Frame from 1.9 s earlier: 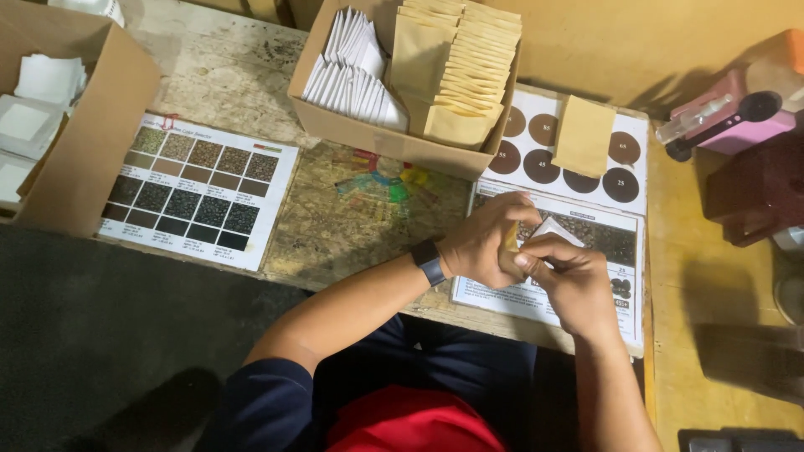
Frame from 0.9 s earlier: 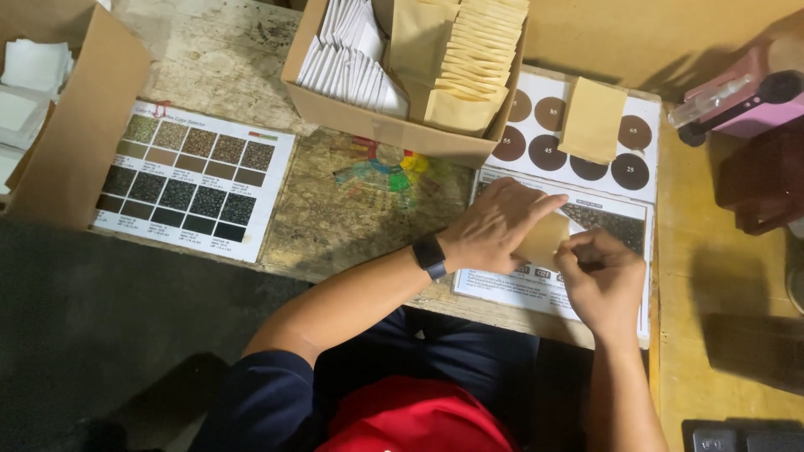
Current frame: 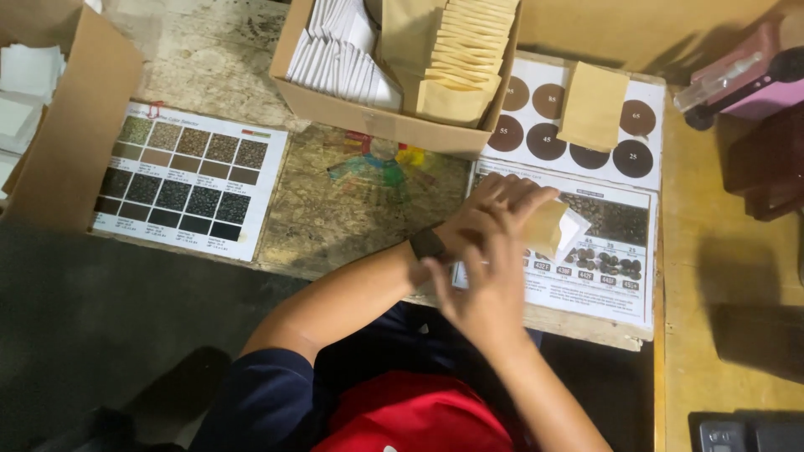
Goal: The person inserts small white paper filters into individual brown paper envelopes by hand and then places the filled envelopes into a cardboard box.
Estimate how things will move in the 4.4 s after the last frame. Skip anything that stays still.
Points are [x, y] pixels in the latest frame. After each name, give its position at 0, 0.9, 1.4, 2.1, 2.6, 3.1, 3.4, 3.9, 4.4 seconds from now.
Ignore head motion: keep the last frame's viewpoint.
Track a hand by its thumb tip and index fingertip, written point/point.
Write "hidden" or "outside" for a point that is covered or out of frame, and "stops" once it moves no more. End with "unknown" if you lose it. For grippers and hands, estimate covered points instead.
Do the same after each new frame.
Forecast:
white paper filter: [569, 232] [569, 232] [565, 228] [570, 234] [601, 237] [603, 257] [575, 263] [567, 271] [567, 271]
left hand: [535, 262]/[558, 199] [517, 227]/[550, 179] [513, 232]/[544, 181] [511, 228]/[554, 181] [521, 243]/[549, 185] [523, 259]/[553, 194] [517, 253]/[562, 193] [519, 257]/[566, 197] [535, 259]/[571, 196]
right hand: [431, 251]/[452, 239] [516, 242]/[535, 233] [548, 252]/[585, 220] [546, 257]/[576, 227] [599, 242]/[628, 226] [593, 265]/[621, 237] [568, 250]/[595, 233] [555, 244]/[546, 236] [554, 242]/[568, 234]

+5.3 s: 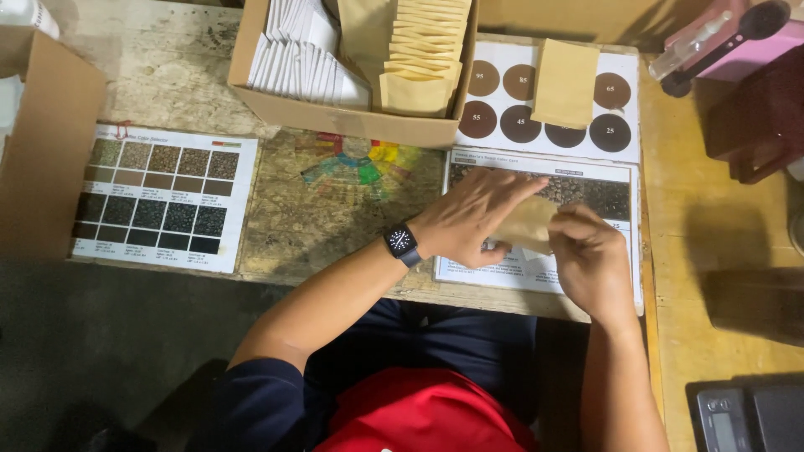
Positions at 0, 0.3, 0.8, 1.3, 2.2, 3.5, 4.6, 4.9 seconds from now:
white paper filter: [536, 256] [536, 256] [536, 256] [556, 248] [585, 250] [571, 262] [578, 233] [573, 235]
left hand: [503, 246]/[545, 185] [499, 254]/[546, 189] [498, 243]/[524, 190] [497, 237]/[522, 186] [485, 234]/[526, 182] [487, 238]/[535, 189] [491, 254]/[537, 191] [490, 250]/[536, 187]
right hand: [554, 228]/[537, 236] [539, 241]/[538, 238] [583, 224]/[584, 228] [536, 257]/[558, 238] [586, 242]/[609, 238] [557, 226]/[567, 218] [559, 227]/[580, 212] [553, 221]/[571, 207]

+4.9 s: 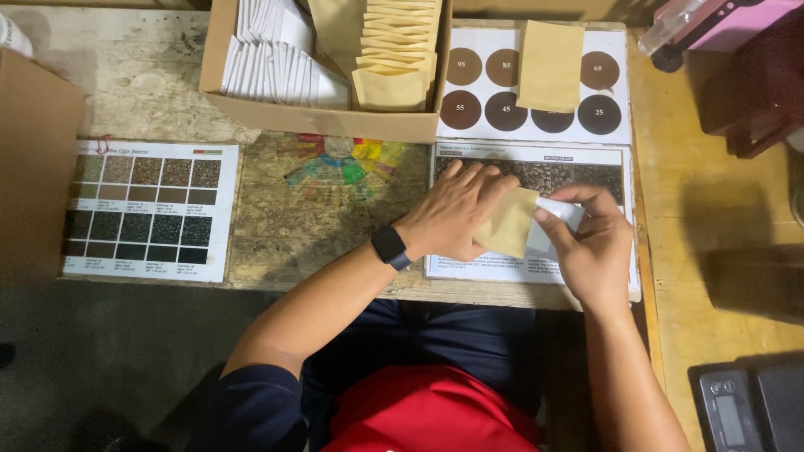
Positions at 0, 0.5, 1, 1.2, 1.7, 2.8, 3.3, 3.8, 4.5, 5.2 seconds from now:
brown paper envelope: [506, 221] [520, 207] [495, 188] [481, 195] [484, 212] [519, 202] [515, 222] [516, 224] [516, 252] [501, 216]
white paper filter: [553, 227] [566, 224] [526, 238] [508, 248] hidden hidden hidden hidden hidden hidden
left hand: [478, 244]/[520, 177] [507, 220]/[526, 152] [488, 196]/[475, 117] [500, 169]/[509, 154] [488, 211]/[525, 158] [493, 207]/[492, 211] [506, 232]/[493, 233] [511, 237]/[490, 239] [493, 211]/[490, 235] [485, 176]/[492, 196]
right hand: [538, 212]/[556, 196] [544, 216]/[555, 199] [525, 219]/[526, 201] [506, 233]/[500, 221] [488, 243]/[486, 229] [600, 228]/[559, 200] [541, 230]/[534, 244] [522, 225]/[512, 229] [541, 215]/[531, 223] [528, 236]/[533, 171]

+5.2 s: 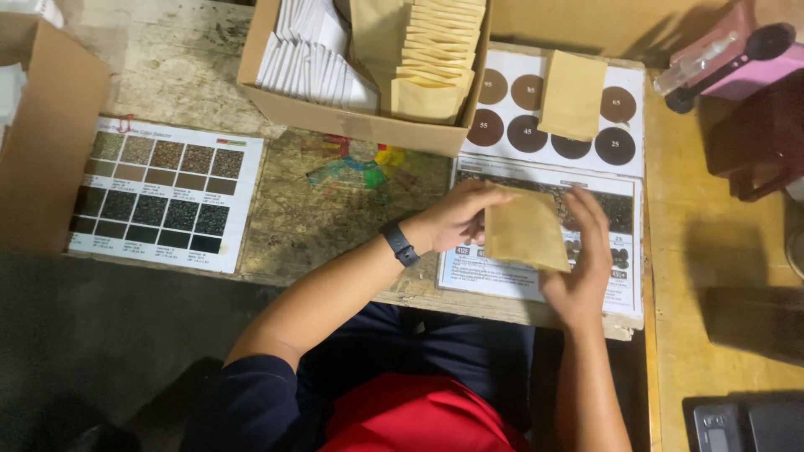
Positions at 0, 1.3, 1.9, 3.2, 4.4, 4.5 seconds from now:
brown paper envelope: [524, 230] [356, 16] [377, 29] [383, 19] stops
white paper filter: hidden hidden hidden [364, 71] [536, 152] [532, 154]
left hand: [513, 190]/[517, 210] [333, 2]/[317, 42] [368, 19]/outside [356, 64]/[360, 61] [537, 159]/[529, 154] [526, 149]/[519, 151]
right hand: [552, 251]/[568, 189] [506, 152]/[500, 151] [487, 152]/[487, 148] [495, 157]/[491, 157] [572, 138]/[550, 155] [559, 131]/[537, 149]

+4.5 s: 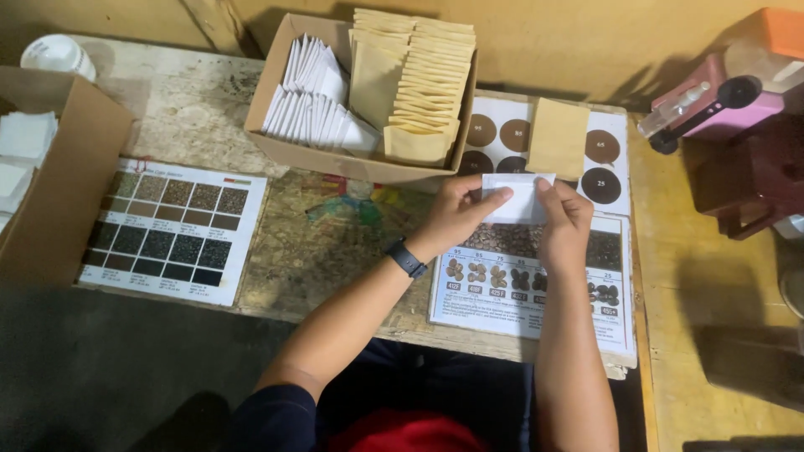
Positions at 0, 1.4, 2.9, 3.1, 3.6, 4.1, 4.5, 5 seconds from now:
white paper filter: [516, 198] [529, 198] [523, 235] [522, 233] [516, 230] [535, 227] [518, 236] [518, 220]
left hand: [508, 194]/[504, 195] [520, 203]/[510, 224] [518, 217]/[511, 230] [523, 223]/[526, 220] [517, 214]/[516, 215] [523, 228]/[516, 237] [528, 221]/[510, 240] [517, 200]/[496, 223]
right hand: [541, 177]/[522, 193] [546, 169]/[522, 193] [553, 219]/[532, 234] [529, 229]/[530, 233] [551, 216]/[537, 224] [571, 211]/[555, 224] [540, 222]/[526, 242] [527, 214]/[513, 237]

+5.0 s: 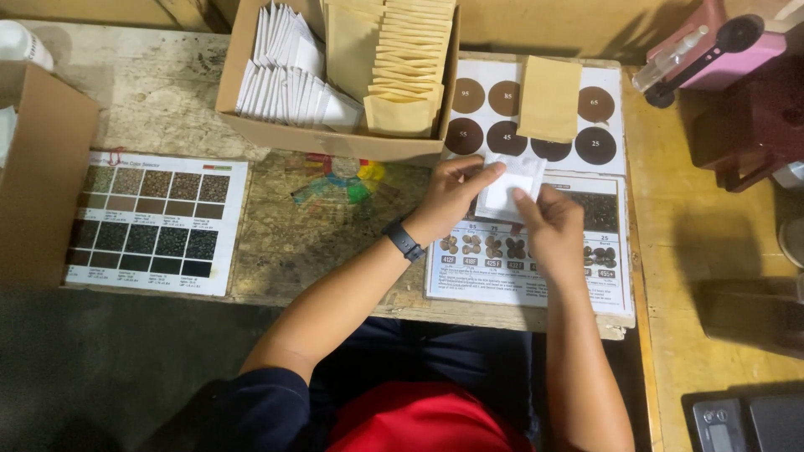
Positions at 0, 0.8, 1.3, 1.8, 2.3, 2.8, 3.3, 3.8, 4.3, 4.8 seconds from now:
white paper filter: [509, 187] [528, 208] [520, 201] [520, 208] [506, 226] [518, 208] [506, 216] stops
brown paper envelope: [550, 99] [550, 99] [550, 99] [550, 99] [550, 99] [550, 99] [547, 98] [553, 102] [491, 213] [490, 243]
left hand: [506, 166]/[486, 192] [519, 204]/[500, 223] [513, 186]/[510, 201] [510, 196]/[514, 197] [516, 208]/[520, 205] [506, 205]/[503, 192] [503, 195]/[494, 174] [499, 192]/[498, 173] [518, 216]/[511, 164] [502, 259]/[520, 205]
right hand: [518, 181]/[505, 206] [565, 188]/[549, 198] [536, 191]/[521, 210] [536, 200]/[529, 206] [538, 203]/[528, 211] [532, 206]/[545, 208] [561, 142]/[563, 133] [566, 123]/[565, 122] [497, 216]/[495, 214] [496, 245]/[501, 241]

